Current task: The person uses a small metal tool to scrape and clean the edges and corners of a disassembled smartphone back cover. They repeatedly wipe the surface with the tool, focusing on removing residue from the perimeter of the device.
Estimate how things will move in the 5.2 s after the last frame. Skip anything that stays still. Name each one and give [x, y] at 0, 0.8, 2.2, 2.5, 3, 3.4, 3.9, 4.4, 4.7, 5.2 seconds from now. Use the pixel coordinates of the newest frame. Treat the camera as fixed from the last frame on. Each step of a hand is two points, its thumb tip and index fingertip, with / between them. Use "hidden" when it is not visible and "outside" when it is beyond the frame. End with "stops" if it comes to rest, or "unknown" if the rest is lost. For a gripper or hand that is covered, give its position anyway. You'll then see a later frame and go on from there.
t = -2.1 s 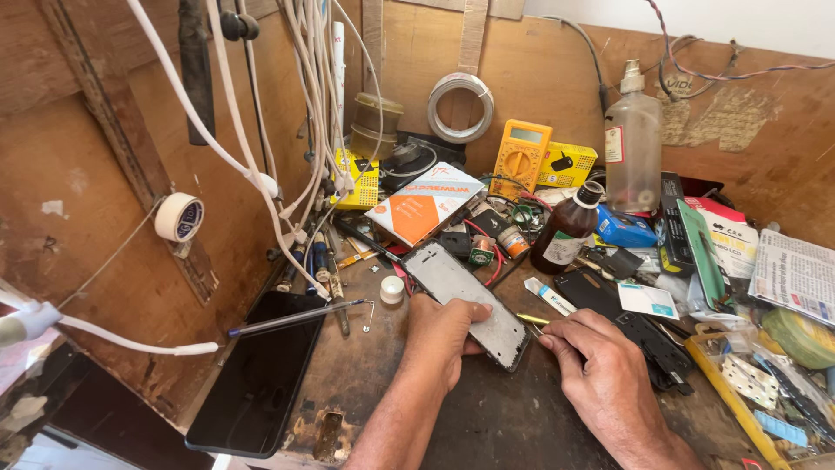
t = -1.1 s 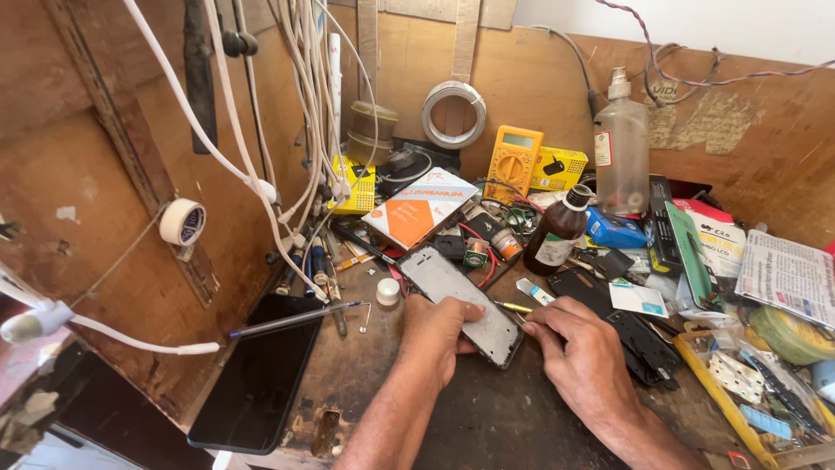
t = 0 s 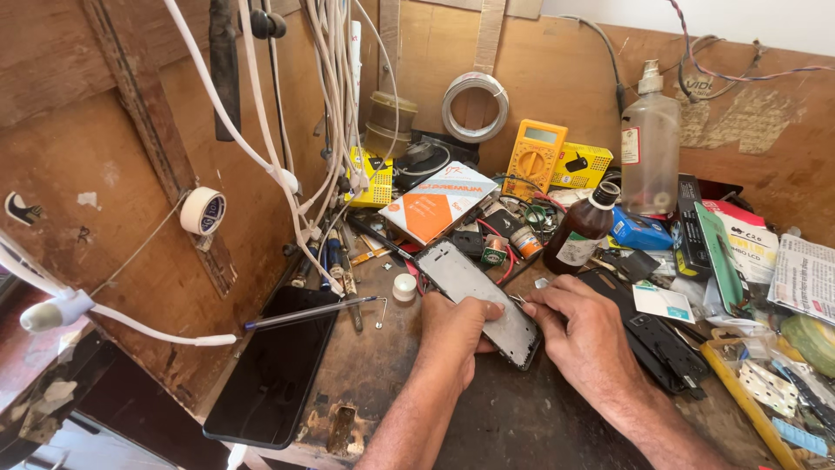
thin metal scraping tool: [519, 300] [540, 325] [545, 337] [544, 341] [548, 332] [545, 328] [544, 320] stops
right hand: [529, 309]/[531, 298] [547, 322]/[544, 318] [545, 342]/[551, 339] [547, 349]/[553, 348] [552, 339]/[555, 332] [560, 335]/[557, 330] [555, 332]/[553, 323] [555, 327]/[550, 315] stops

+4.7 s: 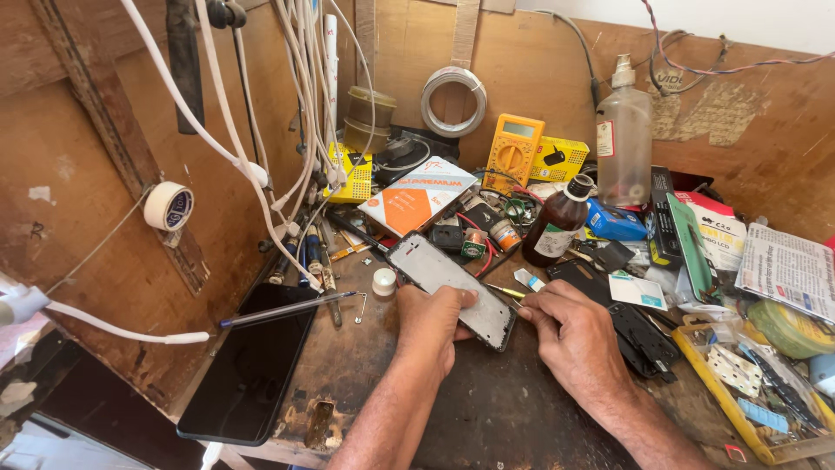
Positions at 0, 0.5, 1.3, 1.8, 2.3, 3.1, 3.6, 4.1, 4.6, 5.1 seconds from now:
thin metal scraping tool: [519, 305] [517, 306] [495, 292] [513, 303] [512, 302] [483, 279] [471, 268] [473, 272] [519, 310] [523, 317]
right hand: [531, 313]/[526, 304] [528, 315]/[525, 305] [504, 301]/[505, 289] [527, 312]/[520, 300] [525, 309]/[520, 300] [494, 286]/[492, 275] [480, 272]/[479, 263] [479, 277]/[480, 268] [525, 314]/[526, 308] [527, 322]/[535, 318]

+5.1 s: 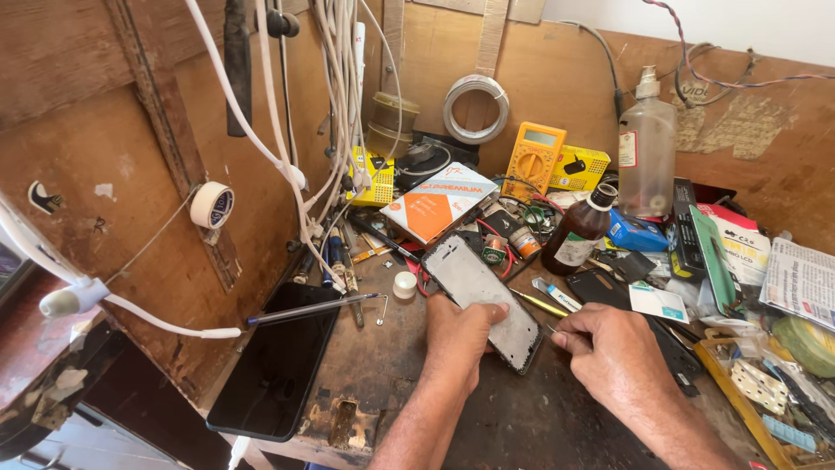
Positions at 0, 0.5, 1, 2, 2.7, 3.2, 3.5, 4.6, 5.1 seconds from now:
grey smartphone frame with black rim: [483, 302] [472, 291] [462, 262] stops
thin metal scraping tool: [551, 332] [552, 337] [533, 299] [527, 303] [525, 305] [523, 300] [522, 301] [523, 317] [520, 316]
left hand: [502, 308]/[481, 299] [497, 296]/[478, 281] [488, 266]/[468, 250] [486, 268]/[464, 253] [487, 268]/[465, 252] [485, 269]/[465, 256] [485, 267]/[460, 257] [488, 270]/[453, 254] [492, 269]/[449, 252]
right hand: [555, 336]/[563, 333] [558, 338]/[563, 334] [541, 309]/[541, 301] [534, 310]/[532, 301] [532, 314]/[533, 306] [533, 306]/[532, 301] [531, 308]/[533, 308] [527, 323]/[528, 318] [533, 323]/[534, 320]

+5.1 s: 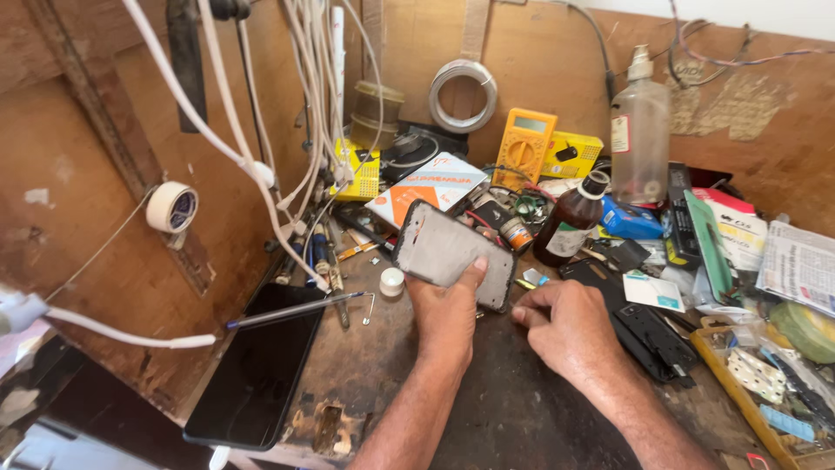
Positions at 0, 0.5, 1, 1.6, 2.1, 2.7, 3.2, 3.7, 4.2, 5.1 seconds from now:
grey smartphone frame with black rim: [454, 256] [455, 257] [454, 257] [461, 267] [471, 269] [479, 273] [474, 275] [471, 278] [469, 281] [480, 289]
thin metal scraping tool: [511, 309] [508, 309] [522, 308] [540, 307] [587, 340] [587, 340] [587, 340] hidden hidden hidden
small cleaning brush: [594, 257] [594, 257] [594, 257] [594, 257] [594, 257] [605, 248] [738, 175] [571, 316] [503, 277] hidden
left hand: [481, 261]/[437, 245] [481, 263]/[444, 245] [481, 261]/[445, 241] [479, 255]/[462, 229] [486, 256]/[473, 235] [491, 253]/[486, 233] [484, 254]/[491, 241] [478, 256]/[483, 241] [479, 260]/[471, 246] [484, 257]/[473, 249]
right hand: [525, 316]/[525, 313] [515, 315]/[518, 313] [548, 307]/[551, 304] [543, 320]/[549, 314] [619, 250]/[618, 244] [613, 258]/[615, 250] [753, 151]/[759, 150] [571, 329]/[564, 298] [534, 297]/[502, 256] [539, 298]/[506, 258]

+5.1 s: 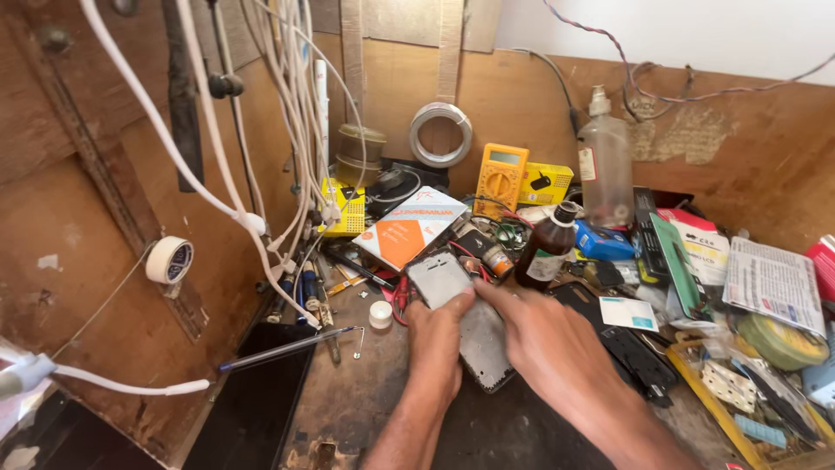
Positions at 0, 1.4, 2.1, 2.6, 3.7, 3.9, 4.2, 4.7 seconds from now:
grey smartphone frame with black rim: [462, 319] [474, 330] [475, 335] [475, 336] [477, 337] [473, 333] [470, 332] [436, 305]
small cleaning brush: hidden [506, 319] [473, 262] [483, 268] [500, 275] [523, 336] [502, 310] [524, 350]
left hand: [464, 288]/[454, 280] [461, 280]/[461, 279] [468, 295]/[473, 292] [469, 292]/[472, 290] [468, 291]/[471, 289] [460, 285]/[466, 282] [456, 280]/[461, 273] [411, 261]/[434, 257]
right hand: [517, 325]/[485, 288] [511, 341]/[499, 298] [495, 287]/[466, 255] [510, 293]/[482, 262] [522, 300]/[503, 271] [520, 334]/[501, 314] [507, 321]/[494, 302] [526, 358]/[516, 328]

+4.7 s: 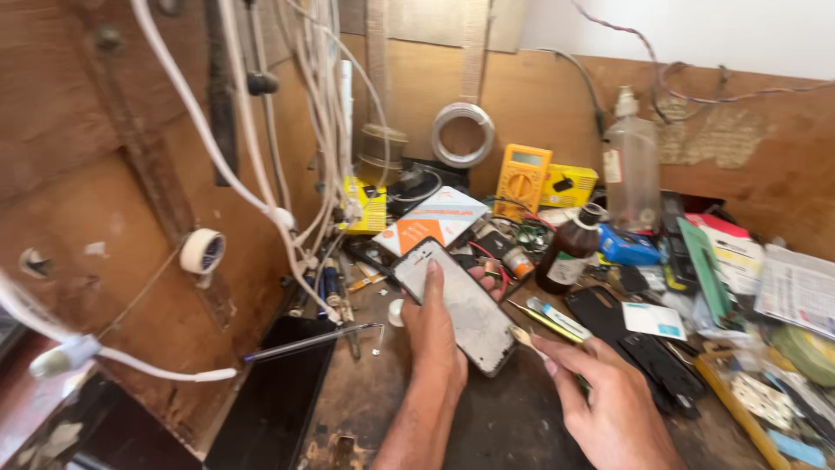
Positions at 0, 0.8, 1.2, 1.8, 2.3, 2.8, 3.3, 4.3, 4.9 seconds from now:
grey smartphone frame with black rim: [457, 307] [453, 305] [451, 306] [454, 314] [455, 313] [457, 316] [457, 312] [466, 310] [476, 308]
small cleaning brush: [545, 354] [507, 380] [543, 344] [528, 352] [522, 347] [553, 358] [558, 362] [544, 408] [494, 346]
left hand: [432, 262]/[455, 258] [420, 263]/[449, 264] [422, 264]/[452, 265] [429, 267]/[460, 272] [428, 268]/[461, 271] [433, 269]/[456, 272] [429, 269]/[451, 272] [392, 273]/[460, 254] [416, 268]/[489, 263]
right hand: [548, 362]/[537, 331] [536, 400]/[502, 362] [554, 387]/[524, 352] [553, 368]/[534, 337] [543, 365]/[521, 333] [562, 373]/[542, 343] [561, 362]/[549, 338] [532, 399]/[510, 374] [489, 349]/[473, 323]

